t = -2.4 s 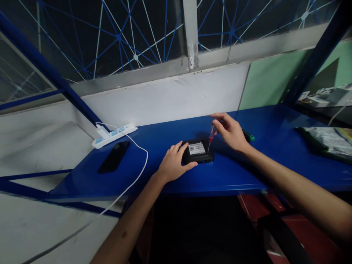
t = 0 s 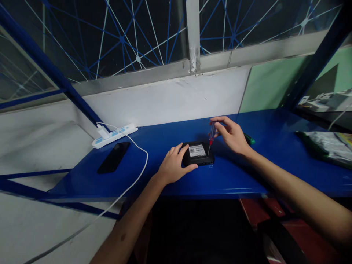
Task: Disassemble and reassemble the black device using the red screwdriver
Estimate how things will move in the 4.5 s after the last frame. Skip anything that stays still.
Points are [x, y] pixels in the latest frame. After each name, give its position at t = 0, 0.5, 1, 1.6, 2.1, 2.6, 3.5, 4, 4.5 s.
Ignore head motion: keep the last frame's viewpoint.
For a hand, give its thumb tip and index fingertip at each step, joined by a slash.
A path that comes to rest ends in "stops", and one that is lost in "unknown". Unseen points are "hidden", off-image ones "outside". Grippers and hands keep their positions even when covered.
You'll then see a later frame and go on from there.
red screwdriver with clear handle: [211, 140] [211, 141] [204, 135] [198, 141] stops
right hand: [214, 124]/[210, 121] [212, 127]/[208, 121] [207, 124]/[206, 113] [200, 132]/[197, 122] [205, 129]/[200, 123] [206, 129]/[201, 124] [203, 131]/[200, 122] [205, 130]/[200, 122] [201, 132]/[200, 126]

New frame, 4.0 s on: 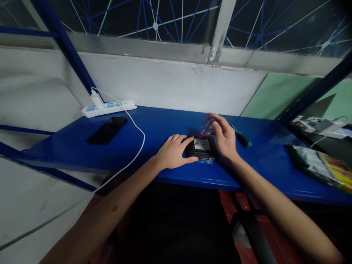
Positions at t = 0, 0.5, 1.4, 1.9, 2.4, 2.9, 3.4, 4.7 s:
red screwdriver with clear handle: [205, 131] [204, 132] [206, 131] [223, 122] [220, 124] stops
right hand: [214, 122]/[209, 114] [209, 123]/[209, 117] [209, 123]/[212, 112] [227, 114]/[232, 107] [222, 117]/[227, 109] [226, 115]/[227, 110] stops

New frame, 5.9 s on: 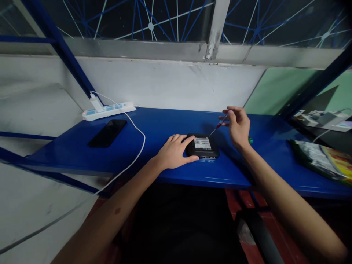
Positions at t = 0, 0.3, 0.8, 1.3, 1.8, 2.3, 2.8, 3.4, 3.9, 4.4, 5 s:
red screwdriver with clear handle: [221, 122] [221, 122] [222, 122] [219, 128] stops
right hand: [228, 111]/[228, 109] [228, 111]/[228, 108] [226, 112]/[228, 106] [221, 115]/[221, 111] [220, 116]/[221, 111] [221, 114]/[220, 111] [224, 113]/[221, 110] [221, 114]/[221, 110] [222, 113]/[222, 112] stops

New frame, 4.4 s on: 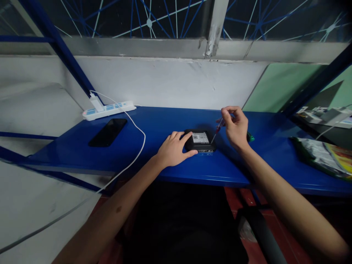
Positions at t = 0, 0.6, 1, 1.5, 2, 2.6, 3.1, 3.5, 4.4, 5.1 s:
red screwdriver with clear handle: [219, 127] [219, 127] [219, 127] [211, 124] [206, 126] stops
left hand: [197, 151]/[192, 133] [197, 151]/[192, 132] [197, 151]/[192, 132] [197, 151]/[193, 133] [196, 150]/[192, 135] [196, 150]/[190, 138] stops
right hand: [223, 111]/[223, 112] [224, 111]/[222, 111] [223, 112]/[220, 109] [216, 115]/[219, 108] [210, 120]/[212, 113] [212, 119]/[211, 113] [215, 117]/[211, 113] [211, 118]/[210, 115] [213, 117]/[209, 113] [210, 119]/[209, 112]

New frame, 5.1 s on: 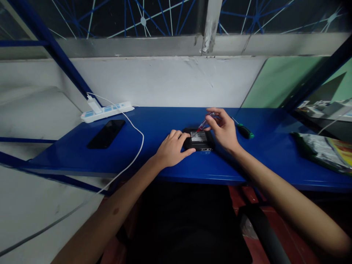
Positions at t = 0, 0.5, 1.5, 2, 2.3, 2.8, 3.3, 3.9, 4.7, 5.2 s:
red screwdriver with clear handle: [202, 125] [202, 123] [213, 135] stops
green and black screwdriver: [243, 130] [243, 130] [243, 127] [250, 116] [247, 122] [240, 123] [242, 127] [240, 148] [240, 139] [246, 130]
left hand: [195, 149]/[190, 139] [195, 149]/[190, 139] [195, 151]/[191, 138] [197, 152]/[192, 132] [198, 153]/[193, 131] [198, 152]/[193, 129] [196, 153]/[193, 129] [196, 153]/[191, 128] [196, 153]/[190, 122] [195, 152]/[190, 123]
right hand: [207, 117]/[206, 110] [207, 117]/[209, 106] [238, 128]/[248, 126] [260, 115]/[262, 116] [257, 117]/[263, 104] [251, 119]/[254, 107] [255, 121]/[257, 113] [253, 155]/[251, 148] [257, 144]/[252, 137] [253, 134]/[256, 132]

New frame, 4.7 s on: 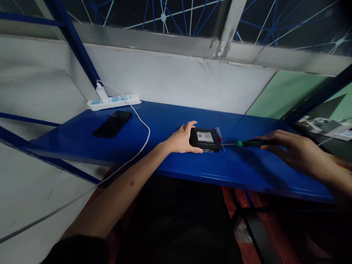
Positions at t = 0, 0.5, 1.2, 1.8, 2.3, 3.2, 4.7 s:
green and black screwdriver: [246, 144] [249, 136] stops
black device cover with white label: [205, 138] [205, 137] [204, 136] [204, 138] [205, 135] [210, 131] [211, 127]
black device base with green circuit board: hidden hidden [204, 147] [204, 149] [204, 148] [171, 135] [174, 138]
left hand: [202, 152]/[197, 122] [201, 151]/[198, 122] [201, 149]/[197, 123] [200, 151]/[196, 127] [201, 150]/[195, 120] [174, 139]/[176, 119] [209, 143]/[218, 115]
right hand: [263, 149]/[258, 143] [256, 140]/[259, 140] [207, 152]/[203, 128] [207, 154]/[202, 127] [207, 152]/[205, 121] [210, 145]/[213, 115] [210, 143]/[219, 109]

